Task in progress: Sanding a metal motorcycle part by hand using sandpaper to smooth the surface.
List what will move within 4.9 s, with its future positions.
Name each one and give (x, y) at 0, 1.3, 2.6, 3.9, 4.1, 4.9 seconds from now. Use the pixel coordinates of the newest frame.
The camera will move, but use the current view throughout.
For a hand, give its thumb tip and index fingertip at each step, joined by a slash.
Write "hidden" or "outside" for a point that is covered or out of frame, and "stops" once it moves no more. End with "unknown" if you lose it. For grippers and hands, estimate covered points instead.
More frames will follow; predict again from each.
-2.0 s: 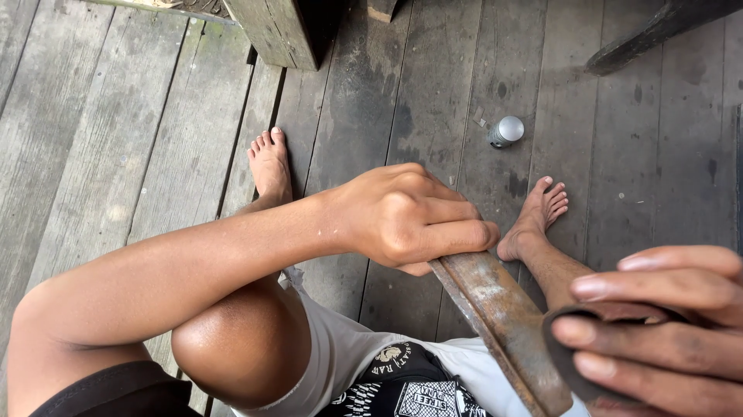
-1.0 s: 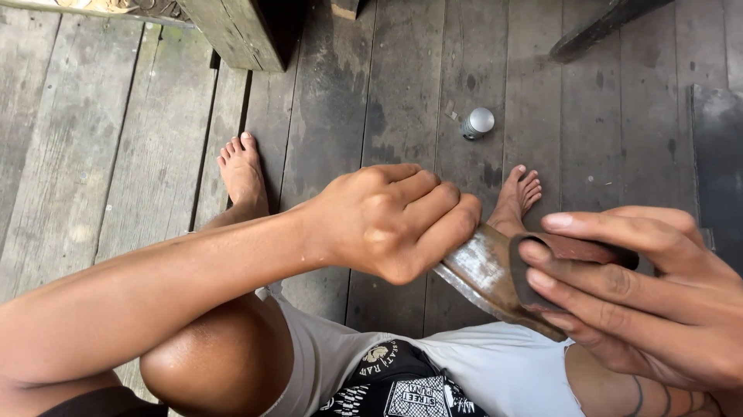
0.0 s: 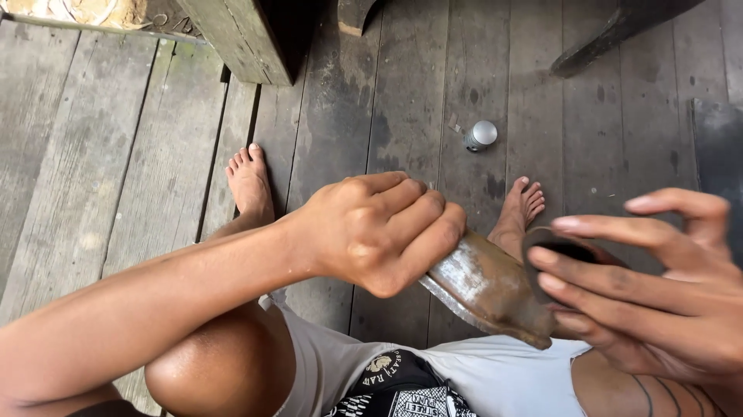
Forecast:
rusty metal motorcycle cover: (476, 281) (478, 265) (484, 264) (473, 259) stops
left hand: (453, 215)/(452, 207) (458, 210)/(463, 196) (462, 208)/(463, 199) (455, 204)/(456, 192) (454, 202)/(452, 191) (448, 209)/(459, 194)
right hand: (551, 313)/(532, 289) (553, 332)/(530, 299) (548, 310)/(527, 281) (540, 306)/(533, 285) (554, 303)/(540, 281) (546, 301)/(531, 275)

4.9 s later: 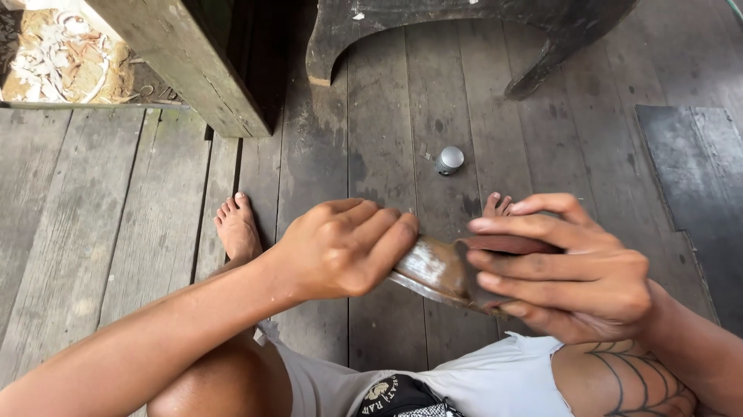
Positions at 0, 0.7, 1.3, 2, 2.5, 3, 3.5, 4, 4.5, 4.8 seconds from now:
rusty metal motorcycle cover: (430, 266) (427, 266) (425, 264) (420, 308) (416, 336) (433, 324) (428, 318) (455, 242) (439, 194) (414, 209)
folded red-brown sandpaper: (505, 255) (486, 251) (481, 240) (520, 244) (529, 242) (462, 268) (492, 303) (487, 150) (463, 127) (491, 131)
left hand: (401, 228)/(407, 214) (402, 224)/(404, 216) (402, 223)/(402, 212) (399, 242)/(404, 232) (396, 267)/(401, 253) (396, 273)/(413, 255) (380, 252)/(407, 241) (436, 203)/(442, 193) (462, 255)/(412, 126) (393, 178)/(443, 174)
right hand: (497, 300)/(480, 278) (490, 299)/(473, 278) (493, 287)/(476, 266) (545, 305)/(515, 270) (554, 308)/(524, 273) (487, 327)/(471, 318) (521, 336)/(493, 337) (479, 289)/(485, 161) (461, 209)/(462, 131) (499, 163)/(496, 115)

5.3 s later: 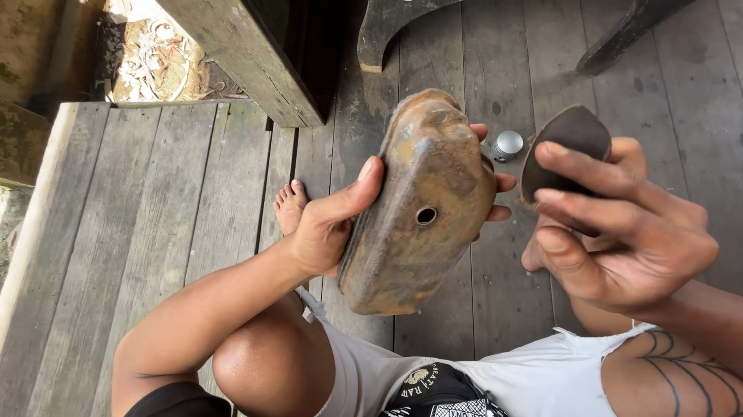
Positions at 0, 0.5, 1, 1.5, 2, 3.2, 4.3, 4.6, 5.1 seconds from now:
rusty metal motorcycle cover: (418, 208) (431, 258) (436, 254) (418, 268) (414, 226) (440, 290) (452, 278) (457, 274) (459, 271)
folded red-brown sandpaper: (567, 156) (540, 214) (518, 215) (661, 140) (564, 194) (588, 251) (501, 269) (506, 304) (548, 243)
left hand: (369, 171)/(416, 177) (399, 187)/(469, 207) (407, 183)/(463, 201) (400, 192)/(447, 214) (400, 298)/(427, 166) (443, 314)/(444, 228) (455, 311)/(444, 210) (464, 316)/(447, 206) (432, 344)/(489, 198)
right hand: (539, 229)/(542, 211) (524, 263)/(514, 244) (505, 259)/(499, 230) (662, 178)/(628, 140) (584, 208)/(569, 178) (611, 319)/(589, 260) (504, 331)/(492, 296) (505, 335)/(494, 306) (541, 288)/(528, 256)

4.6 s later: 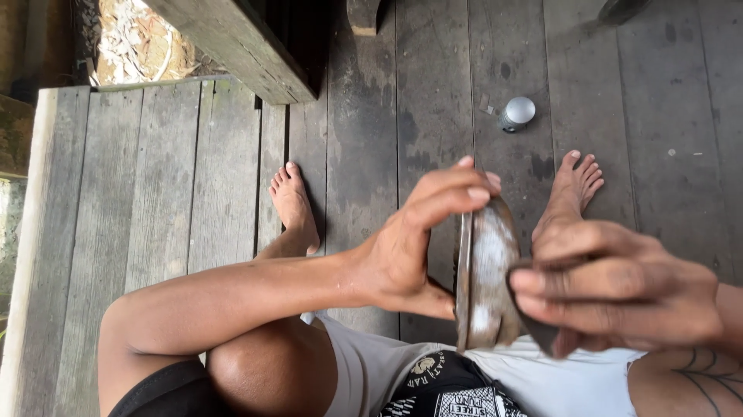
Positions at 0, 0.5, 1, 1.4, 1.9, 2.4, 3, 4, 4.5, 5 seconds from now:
rusty metal motorcycle cover: (488, 272) (495, 274) (474, 280) (470, 279) (486, 298) (494, 294) (508, 285) (509, 277) (514, 281) (515, 280)
folded red-brown sandpaper: (543, 303) (592, 235) (607, 252) (575, 297) (593, 259) (589, 256) (611, 242) (595, 234) (599, 237) (594, 231)
left hand: (494, 314)/(477, 198) (466, 357)/(527, 187) (449, 223)/(529, 226) (444, 224)/(519, 241) (472, 250)/(466, 301) (487, 240)/(508, 279) (503, 265)/(524, 283) (504, 272)/(562, 212) (509, 280)/(568, 218) (504, 282)/(561, 210)
right hand: (542, 337)/(530, 306) (582, 284)/(569, 250) (574, 309)/(569, 270) (559, 324)/(560, 300) (568, 307)/(565, 278) (557, 308)/(550, 272) (575, 301)/(568, 263) (566, 301)/(559, 264) stops

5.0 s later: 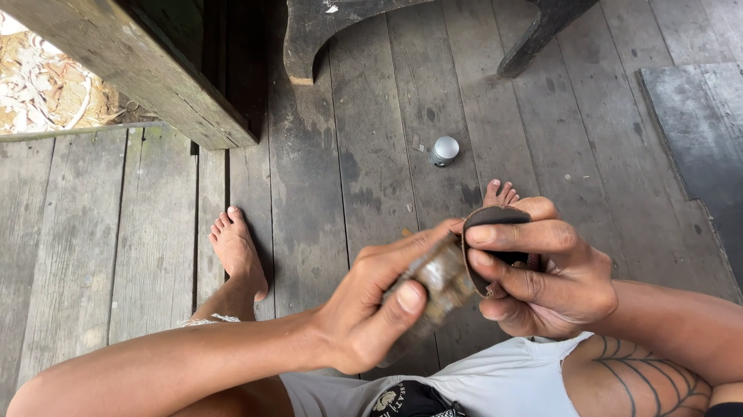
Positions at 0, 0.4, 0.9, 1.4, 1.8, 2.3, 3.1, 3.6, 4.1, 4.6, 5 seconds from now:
rusty metal motorcycle cover: (432, 290) (426, 280) (425, 280) (431, 285) (388, 292) (391, 293) (434, 293) (415, 286) (405, 270) (403, 287) (398, 281)
folded red-brown sandpaper: (496, 241) (494, 238) (487, 237) (492, 238) (560, 219) (499, 249) (531, 245) (498, 242) (483, 230) (486, 239) (493, 273)
left hand: (419, 291)/(464, 225) (417, 288)/(463, 220) (411, 291)/(454, 220) (407, 297)/(455, 221) (341, 341)/(423, 225) (390, 399)/(410, 244) outside/(460, 208) (409, 403)/(442, 229) (404, 379)/(435, 217) (393, 398)/(427, 249) (398, 383)/(418, 237)
right hand: (483, 307)/(473, 272) (482, 303)/(471, 269) (475, 301)/(465, 270) (478, 307)/(466, 266) (521, 281)/(521, 246) (478, 306)/(467, 273) (498, 301)/(505, 306) (476, 285)/(473, 292) (470, 282)/(462, 290) (465, 291)/(460, 304) (463, 311)/(462, 325)

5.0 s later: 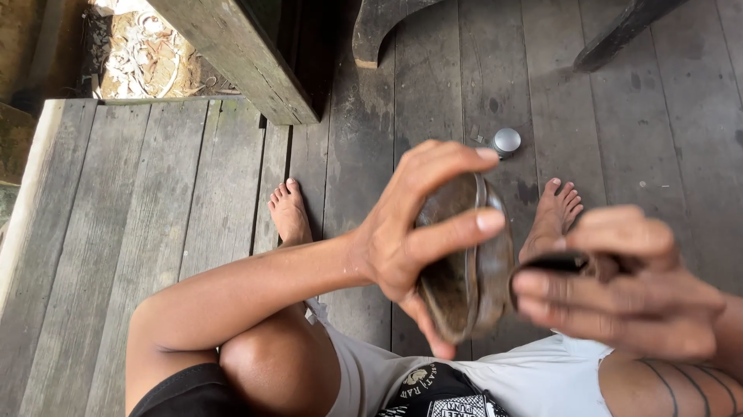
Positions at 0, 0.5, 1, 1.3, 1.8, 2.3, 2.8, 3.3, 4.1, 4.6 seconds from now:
rusty metal motorcycle cover: (464, 261) (466, 248) (466, 252) (461, 256) (465, 260) (455, 252) (464, 272) (461, 264) (457, 261) (449, 263)
folded red-brown sandpaper: (560, 269) (599, 248) (574, 267) (548, 232) (557, 224) (534, 272) (534, 232) (546, 252) (536, 222) (530, 233)
left hand: (452, 360)/(493, 218) (448, 347)/(493, 198) (447, 351)/(488, 207) (444, 363)/(485, 220) (454, 361)/(493, 229) (449, 352)/(479, 210) (458, 362)/(491, 235) (459, 370)/(498, 232) (439, 366)/(491, 231) (438, 363)/(479, 225)
right hand: (521, 303)/(520, 316) (549, 287)/(555, 299) (537, 260)/(538, 293) (542, 300)/(529, 286) (543, 279)/(543, 277) (533, 293)/(512, 302) (517, 280)/(502, 285) (531, 290)/(517, 300) (511, 276)/(501, 290) (510, 278)/(502, 289)

